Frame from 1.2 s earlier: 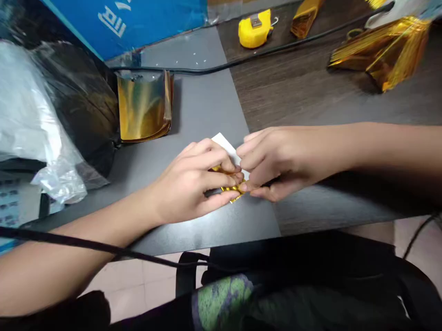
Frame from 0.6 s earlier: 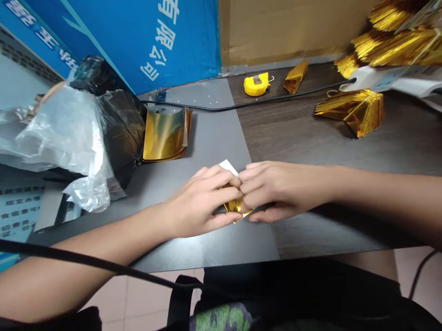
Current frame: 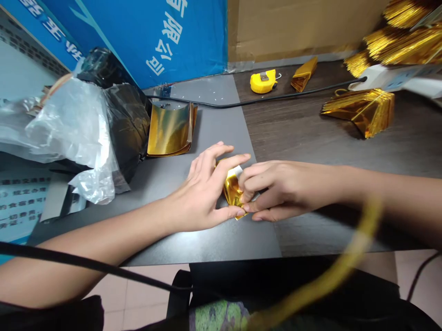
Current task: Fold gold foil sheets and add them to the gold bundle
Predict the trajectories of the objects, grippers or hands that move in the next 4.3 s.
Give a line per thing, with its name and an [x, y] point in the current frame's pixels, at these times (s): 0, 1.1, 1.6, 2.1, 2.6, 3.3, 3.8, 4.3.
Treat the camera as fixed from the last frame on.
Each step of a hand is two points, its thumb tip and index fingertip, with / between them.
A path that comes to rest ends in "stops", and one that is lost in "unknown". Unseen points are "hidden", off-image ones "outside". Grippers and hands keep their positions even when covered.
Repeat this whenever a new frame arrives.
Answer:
gold foil sheet with white back: [234, 190] [234, 186] [233, 186] [238, 221] [248, 163] [239, 174] [277, 152] [290, 138]
left hand: [247, 218]/[248, 158] [215, 161]/[231, 139] [213, 164]/[232, 165] [215, 173]/[232, 183] [198, 166]/[231, 149] [243, 177]/[232, 170] [290, 142]/[252, 155] [294, 139]/[263, 140]
right hand: [256, 222]/[256, 220] [253, 217]/[262, 218] [248, 227]/[249, 218] [249, 283]/[249, 281] [257, 135]/[264, 113] [239, 175]/[243, 168] [291, 145]/[289, 147] [318, 124]/[305, 134]

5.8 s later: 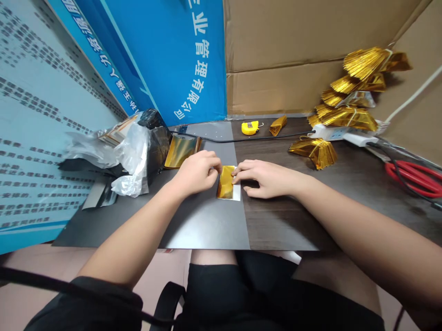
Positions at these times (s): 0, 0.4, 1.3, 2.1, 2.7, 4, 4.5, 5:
gold foil sheet with white back: [228, 183] [232, 191] [236, 193] stops
left hand: [211, 169]/[220, 173] [225, 181]/[219, 177] [222, 182]/[225, 183] [220, 185]/[227, 184] [221, 187]/[229, 190] stops
right hand: [247, 188]/[233, 187] [235, 186]/[240, 184] [239, 189]/[234, 178] [237, 186]/[233, 186] [240, 185]/[233, 188] [237, 184]/[230, 184] stops

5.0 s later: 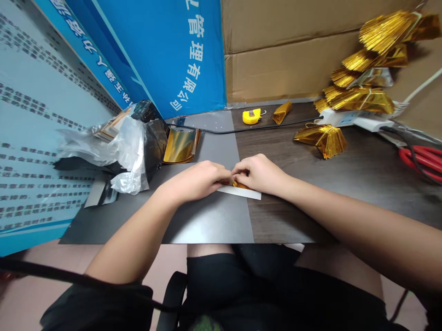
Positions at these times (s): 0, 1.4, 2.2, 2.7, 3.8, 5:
left hand: [223, 184]/[232, 187] [215, 182]/[217, 192] [219, 184]/[214, 191] [214, 183]/[215, 192] [211, 182]/[218, 191] [218, 185]/[227, 190]
right hand: [238, 175]/[230, 178] [237, 176]/[232, 177] [234, 174]/[232, 173] [233, 183]/[236, 187] [236, 199]/[229, 190] [237, 195]/[241, 194]

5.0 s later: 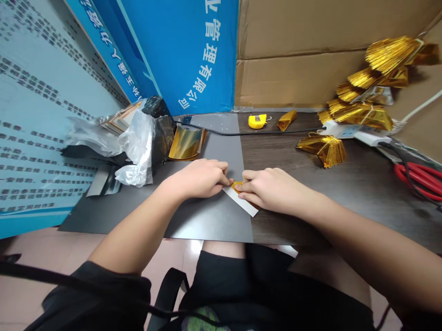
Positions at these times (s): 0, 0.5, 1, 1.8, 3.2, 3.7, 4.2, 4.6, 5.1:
gold foil sheet with white back: [238, 193] [236, 195] [238, 176] [229, 213] [223, 214] stops
left hand: [222, 185]/[230, 190] [228, 180]/[233, 180] [233, 193]/[236, 195] [225, 239]/[229, 235] [218, 228]/[212, 235] [216, 222]/[212, 236] stops
right hand: [240, 195]/[243, 195] [242, 189]/[233, 189] [246, 178]/[241, 179] [243, 215]/[236, 218] [228, 221]/[234, 220] [227, 220]/[238, 225] [227, 220]/[238, 225] [227, 221]/[237, 225] [228, 221]/[232, 224]

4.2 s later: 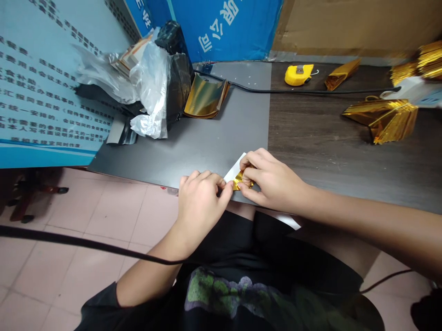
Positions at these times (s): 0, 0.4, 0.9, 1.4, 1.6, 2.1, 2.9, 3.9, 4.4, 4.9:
left hand: [229, 182]/[222, 194] [229, 182]/[222, 192] [230, 183]/[219, 192] [215, 187]/[210, 196] [232, 202]/[238, 188] [236, 204]/[242, 190] [239, 201]/[247, 191] [231, 205]/[237, 203] [236, 197]/[230, 197] [235, 195]/[230, 196]
right hand: [240, 182]/[249, 188] [239, 183]/[248, 188] [240, 182]/[244, 187] [240, 183]/[245, 188] [240, 183]/[246, 188] [248, 188]/[243, 188] [255, 190]/[244, 191] [242, 194]/[243, 195] [239, 196]/[241, 191] [240, 199]/[240, 194]

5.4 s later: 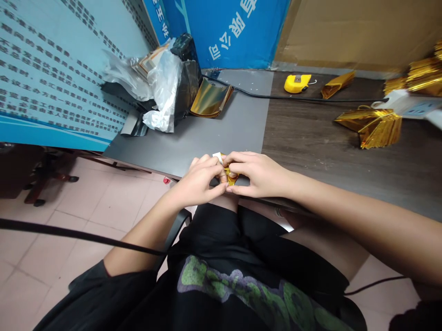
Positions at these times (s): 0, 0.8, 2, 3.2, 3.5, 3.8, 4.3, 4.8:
gold foil sheet with white back: [227, 173] [235, 162] [246, 171] [250, 163] [246, 156] [241, 168] [238, 170] [238, 164]
left hand: [227, 184]/[222, 184] [228, 162]/[225, 163] [242, 175]/[233, 170] [244, 170]/[253, 157] [243, 161]/[246, 152] [238, 172]/[242, 165] [242, 174]/[242, 166] [244, 172]/[245, 161]
right hand: [228, 187]/[230, 183] [242, 174]/[245, 173] [254, 156]/[256, 156] [274, 148]/[266, 154] [257, 165]/[247, 157] [244, 190]/[242, 183] [240, 183]/[242, 190] [241, 175]/[241, 180]

